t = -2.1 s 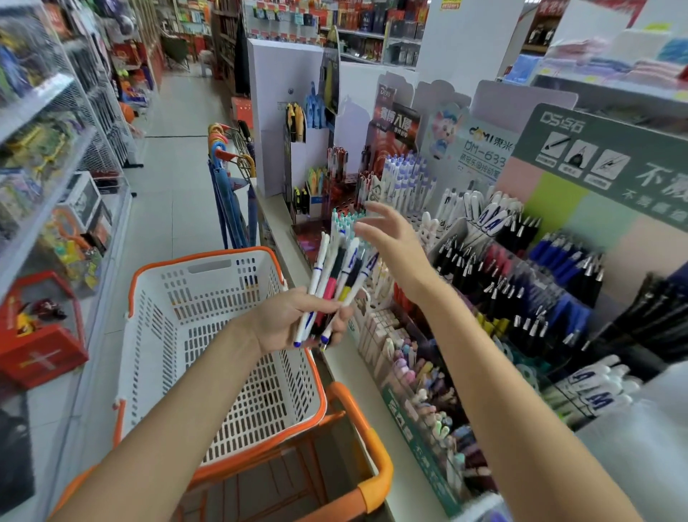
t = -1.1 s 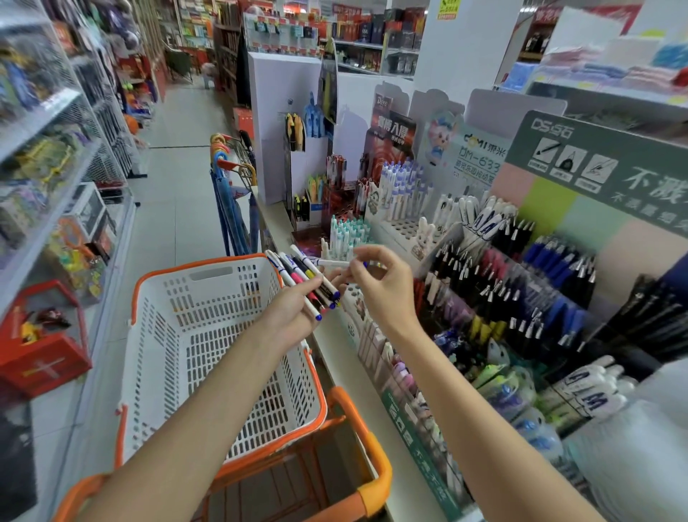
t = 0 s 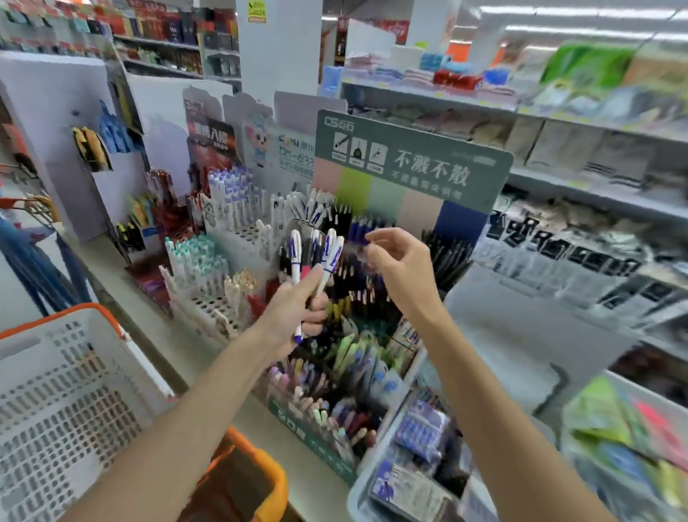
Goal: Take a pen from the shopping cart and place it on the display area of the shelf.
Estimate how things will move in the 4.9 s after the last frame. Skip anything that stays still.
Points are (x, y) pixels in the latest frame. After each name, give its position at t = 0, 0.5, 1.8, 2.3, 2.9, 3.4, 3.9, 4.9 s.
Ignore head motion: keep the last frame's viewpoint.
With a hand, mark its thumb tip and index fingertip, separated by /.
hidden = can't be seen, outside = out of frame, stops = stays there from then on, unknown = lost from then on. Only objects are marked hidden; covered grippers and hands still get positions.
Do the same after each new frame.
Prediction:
white pen with blue clip: (296, 274) (354, 286) (329, 316) (317, 311) (324, 309) (326, 311) (324, 308) (273, 294)
white pen with blue clip: (329, 264) (404, 289) hidden hidden hidden hidden hidden hidden
white pen with blue clip: hidden (382, 279) (364, 310) (418, 286) (411, 306) hidden hidden hidden
white pen with blue clip: hidden hidden (354, 298) (334, 289) (341, 289) (344, 293) (345, 294) (280, 285)
black and yellow pen: hidden hidden (344, 338) (333, 327) (339, 324) (344, 322) (355, 312) (365, 258)
black and pink pen: (307, 269) (364, 282) (343, 313) (326, 305) (335, 302) (336, 305) (336, 305) (281, 298)
left hand: (322, 268)/(321, 292) (382, 289)/(389, 302) (360, 320)/(375, 330) (346, 308)/(355, 317) (353, 308)/(361, 314) (353, 313)/(367, 311) (358, 311)/(371, 312) (290, 302)/(297, 303)
right hand: (370, 248)/(364, 242) (435, 266)/(441, 254) (405, 286)/(404, 271) (444, 266)/(451, 254) (420, 290)/(420, 274) (403, 312)/(403, 308) (398, 279)/(399, 260) (379, 234)/(381, 222)

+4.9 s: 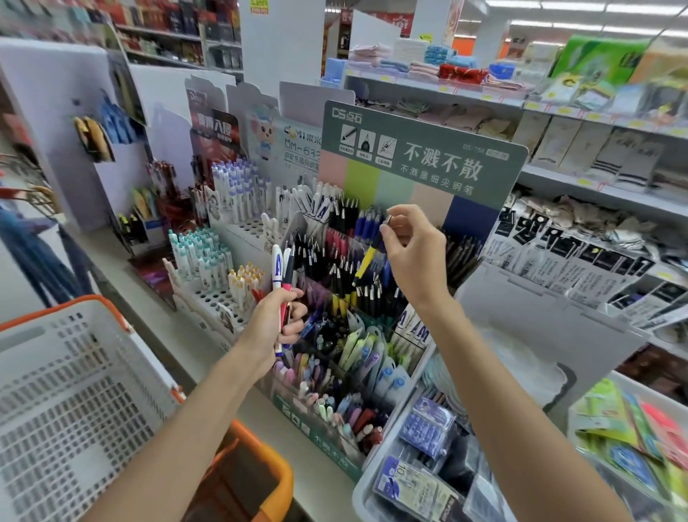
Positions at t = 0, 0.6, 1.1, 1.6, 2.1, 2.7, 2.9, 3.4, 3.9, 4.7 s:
white pen with blue clip: (277, 288) (274, 306) (288, 308) (327, 305) (321, 314) (317, 322) (337, 316) (322, 272) (263, 263) (314, 262)
white pen with blue clip: (285, 280) (290, 296) (309, 298) (406, 273) (418, 303) hidden hidden hidden hidden hidden
black and yellow pen: (371, 253) (347, 288) hidden hidden hidden hidden hidden hidden hidden hidden
black and pink pen: (286, 293) (283, 301) (299, 300) (339, 295) (331, 303) (336, 308) (356, 306) (368, 237) (353, 197) hidden
left hand: (294, 297)/(302, 298) (296, 303)/(313, 298) (312, 300)/(328, 295) (351, 298)/(369, 294) (343, 305)/(359, 303) (338, 321)/(365, 314) (358, 314)/(382, 310) (339, 268)/(355, 258) (277, 260)/(296, 258) (320, 256)/(333, 255)
right hand: (386, 228)/(388, 216) (347, 257)/(346, 259) (370, 234)/(360, 226) (431, 246)/(439, 234) (428, 288)/(432, 269) (422, 298)/(419, 281) (403, 280)/(402, 260) (381, 216)/(392, 203) (362, 169)/(366, 159) (368, 196)/(364, 188)

